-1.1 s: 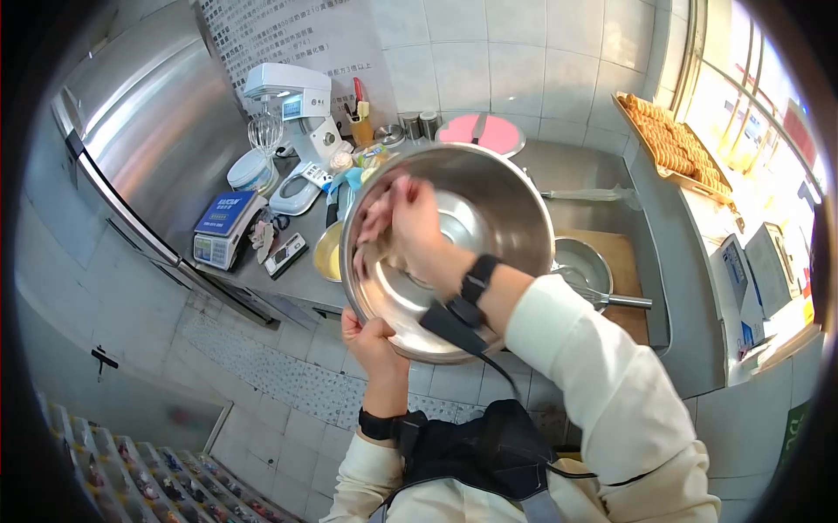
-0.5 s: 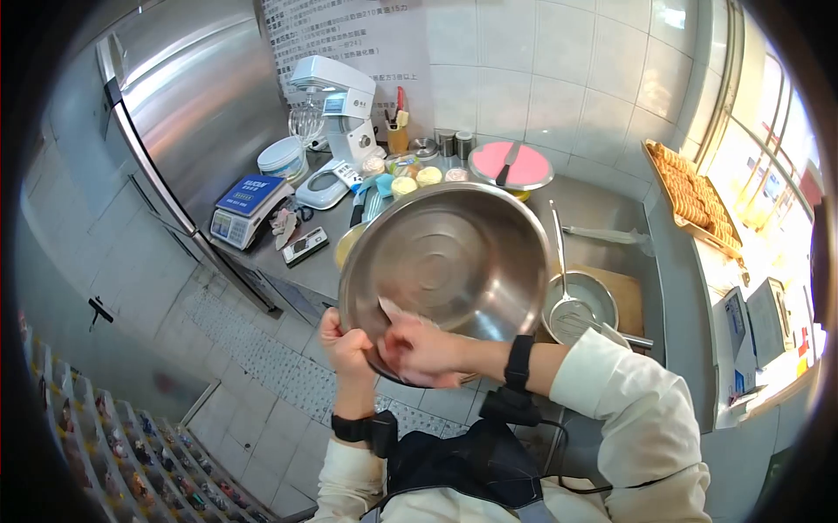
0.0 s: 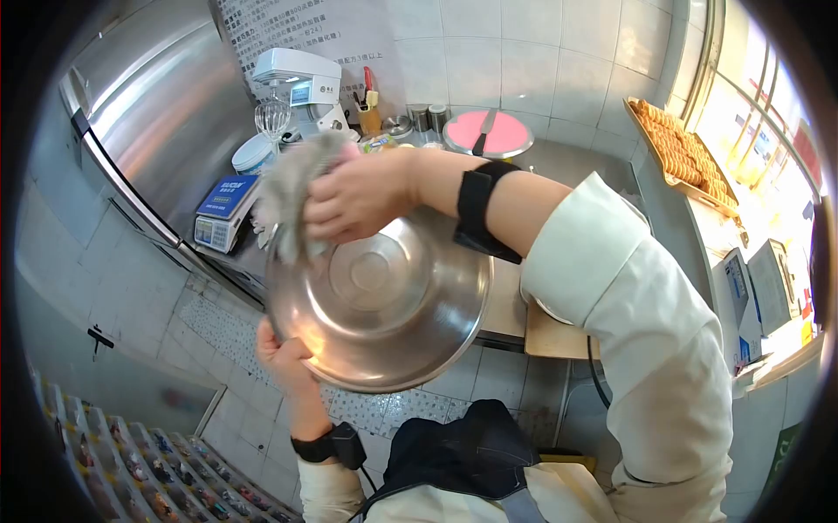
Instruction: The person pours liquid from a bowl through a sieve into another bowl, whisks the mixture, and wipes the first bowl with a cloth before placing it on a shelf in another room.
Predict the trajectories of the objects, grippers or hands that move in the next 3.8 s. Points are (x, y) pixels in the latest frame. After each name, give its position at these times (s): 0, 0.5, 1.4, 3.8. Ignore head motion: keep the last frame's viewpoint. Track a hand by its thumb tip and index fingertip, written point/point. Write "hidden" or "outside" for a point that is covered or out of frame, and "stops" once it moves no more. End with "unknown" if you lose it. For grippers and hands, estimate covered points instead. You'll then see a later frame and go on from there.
large stainless steel bowl: (378, 285) (247, 394) (172, 348) (84, 412)
pink cloth: (296, 190) (455, 241) (349, 250) hidden
left hand: (301, 352)/(289, 328) (215, 452)/(203, 448) (165, 383)/(158, 385) (85, 416)/(85, 417)
right hand: (349, 225)/(344, 217) (469, 203)/(465, 199) (288, 321)/(290, 325) (122, 373)/(124, 371)

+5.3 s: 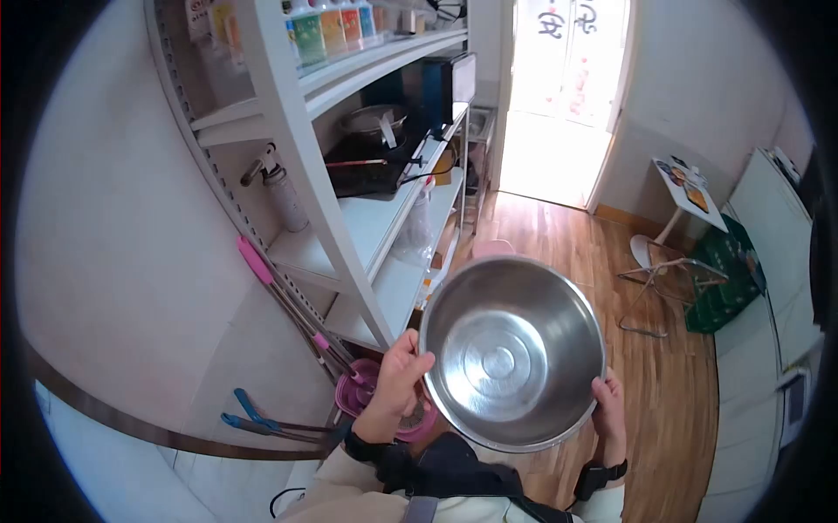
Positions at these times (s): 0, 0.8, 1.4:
large stainless steel bowl: (512, 353) (441, 157) (403, 144)
small steel bowl with plastic measuring cup: (373, 124) (387, 112) (377, 106)
left hand: (433, 351)/(426, 348) (422, 176)/(417, 179) (407, 151)/(385, 155)
right hand: (601, 378)/(589, 366) (412, 111)/(411, 122) (398, 83)/(396, 87)

